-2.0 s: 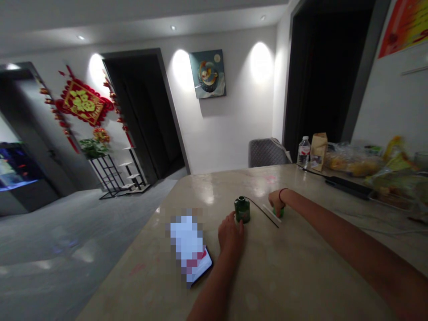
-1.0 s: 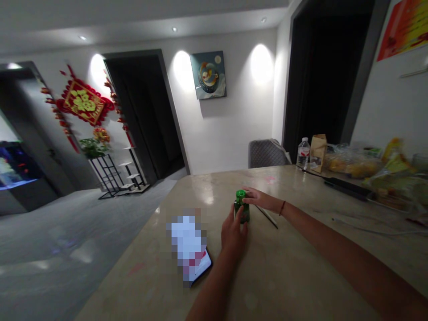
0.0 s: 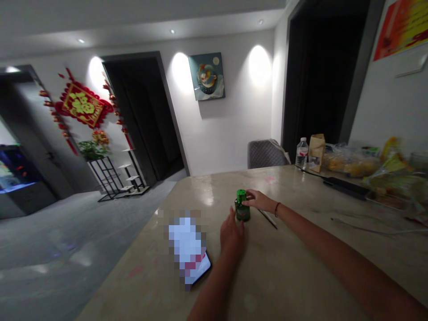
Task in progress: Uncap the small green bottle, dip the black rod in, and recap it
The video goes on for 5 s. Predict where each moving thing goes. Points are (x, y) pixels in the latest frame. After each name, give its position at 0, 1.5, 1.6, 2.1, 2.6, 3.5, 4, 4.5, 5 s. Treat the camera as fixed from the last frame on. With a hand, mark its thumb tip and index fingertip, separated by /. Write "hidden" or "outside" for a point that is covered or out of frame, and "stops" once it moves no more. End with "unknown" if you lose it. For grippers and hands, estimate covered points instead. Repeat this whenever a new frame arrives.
small dark green bottle: (242, 210) (239, 198) (239, 198) (239, 198) (239, 198) (242, 202) (243, 219) (243, 221) (244, 222)
bright green bottle cap: (241, 194) (237, 184) (237, 184) (237, 184) (237, 184) (241, 187) (243, 202) (243, 207) (246, 208)
left hand: (241, 223)/(234, 208) (236, 223)/(229, 208) (235, 223)/(229, 207) (224, 210)/(230, 229) (228, 213)/(235, 221) (236, 224)/(229, 216) (250, 222)/(236, 210) (255, 222)/(242, 216) (254, 223)/(240, 213)
right hand: (242, 204)/(240, 195) (268, 200)/(262, 185) (270, 201)/(262, 186) (279, 190)/(282, 211) (259, 192)/(267, 206) (238, 192)/(240, 185) (239, 209)/(242, 200) (238, 213)/(244, 206) (242, 208)/(246, 207)

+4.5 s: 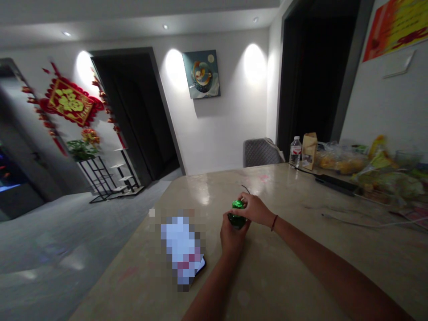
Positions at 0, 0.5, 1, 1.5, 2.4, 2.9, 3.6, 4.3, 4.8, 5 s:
bright green bottle cap: (237, 205) (240, 206) (242, 206) (244, 208) (241, 205) (262, 189) (267, 195) (272, 201) stops
short white stick: (254, 197) (254, 197) (254, 197) (254, 197) (254, 197) (254, 197) (254, 197) (254, 197) (251, 204) (254, 209)
left hand: (249, 220)/(236, 215) (248, 221)/(235, 212) (248, 222)/(236, 213) (248, 223)/(237, 213) (248, 222)/(236, 213) (247, 221)/(234, 212) (244, 219)/(231, 211) (239, 220)/(229, 213) stops
right hand: (232, 212)/(239, 205) (236, 206)/(240, 206) (240, 212)/(238, 200) (243, 220)/(236, 201) (238, 209)/(236, 199) (260, 192)/(259, 187) (264, 200)/(262, 187) (256, 207)/(254, 208) (258, 211)/(255, 209) (258, 214)/(258, 214)

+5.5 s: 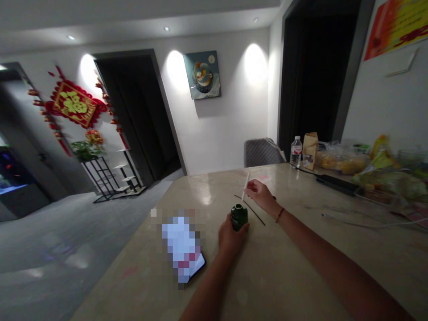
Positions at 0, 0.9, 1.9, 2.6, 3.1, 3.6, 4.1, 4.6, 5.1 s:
thin curved black rod: (252, 210) (252, 210) (252, 213) (255, 186) (257, 167) (244, 182) (244, 191) (241, 190) (237, 188)
short white stick: (245, 186) (238, 206) hidden hidden hidden hidden hidden hidden hidden
right hand: (246, 190)/(247, 188) (249, 200)/(248, 204) (262, 217)/(258, 214) (257, 190)/(256, 191) (252, 177)/(253, 179) (243, 197)/(243, 199) (254, 194)/(254, 196) (242, 226)/(239, 210) (246, 225)/(243, 211)

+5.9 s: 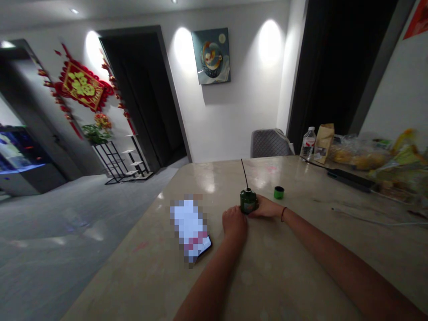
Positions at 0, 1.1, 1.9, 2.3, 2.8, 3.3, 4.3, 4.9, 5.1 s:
small dark green bottle: (249, 202) (242, 184) (239, 182) stops
thin curved black rod: (245, 175) (239, 163) (238, 161) (238, 161) (238, 161) (238, 161) (243, 149) (257, 189) (254, 198)
short white stick: hidden hidden hidden hidden hidden hidden (238, 163) (261, 195) (266, 204)
left hand: (241, 215)/(241, 211) (242, 215)/(243, 213) (242, 214)/(241, 214) (237, 215)/(237, 207) (237, 217)/(238, 195) (243, 211)/(235, 198) stops
right hand: (249, 217)/(244, 203) (242, 197)/(241, 190) (251, 195)/(252, 180) (264, 208)/(250, 191) (269, 211)/(254, 194) (243, 178)/(244, 173) (243, 153)/(243, 152) (259, 191)/(258, 189) (265, 188)/(266, 185)

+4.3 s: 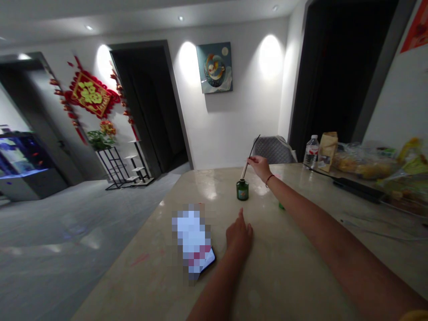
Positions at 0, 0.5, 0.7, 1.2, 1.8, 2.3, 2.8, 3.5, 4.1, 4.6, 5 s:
small dark green bottle: (242, 191) (242, 191) (242, 191) (242, 191) (242, 191) (247, 203) (248, 214) (248, 215) (252, 213) (246, 203) (242, 195)
bright green bottle cap: (282, 206) (282, 206) (282, 206) (285, 200) (243, 176) (246, 186) (249, 198) (248, 200) (253, 197) (246, 188) (241, 182)
thin curved black rod: (249, 158) (267, 202) (265, 213) stops
short white stick: (243, 172) (267, 205) (273, 215) stops
left hand: (249, 225)/(241, 209) (248, 226)/(241, 209) (248, 226)/(240, 209) (248, 225)/(240, 209) (248, 226)/(240, 209) (246, 221)/(233, 210) (252, 225)/(242, 211) (252, 225)/(241, 213) (248, 223)/(247, 216) (244, 224)/(241, 215) (246, 225)/(241, 216)
right hand: (247, 160)/(247, 160) (263, 200)/(262, 198) (269, 197)/(271, 194) (277, 198)/(277, 194) (240, 182)/(238, 174) (245, 193)/(239, 182) (252, 207)/(242, 189) (262, 190)/(254, 190) (252, 213)/(248, 198) unknown

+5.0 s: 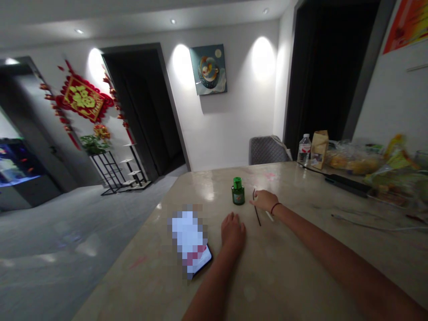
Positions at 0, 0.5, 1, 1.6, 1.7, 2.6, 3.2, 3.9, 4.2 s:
small dark green bottle: (238, 195) (238, 195) (238, 195) (238, 195) (238, 195) (238, 195) (238, 203) (239, 214) (239, 215)
bright green bottle cap: (237, 182) (237, 182) (237, 182) (237, 182) (237, 182) (237, 182) (237, 188) (239, 202) (240, 201)
thin curved black rod: (255, 208) (252, 197) (251, 196) (256, 197) stops
short white stick: (270, 215) (261, 204) (254, 194) (259, 198) (259, 198) (259, 198) hidden hidden hidden
left hand: (242, 224)/(238, 215) (242, 224)/(234, 213) (241, 219)/(239, 220) (243, 213)/(236, 227) (233, 205)/(232, 223) (232, 217)/(231, 210) (233, 213)/(230, 209) (248, 216)/(240, 209) (249, 217)/(240, 209)
right hand: (251, 204)/(255, 198) (258, 199)/(256, 199) (258, 199)/(257, 200) (247, 215)/(261, 221) (253, 201)/(263, 215) (241, 186)/(243, 184) (233, 194)/(234, 186) (234, 205)/(235, 201) (234, 204)/(236, 200)

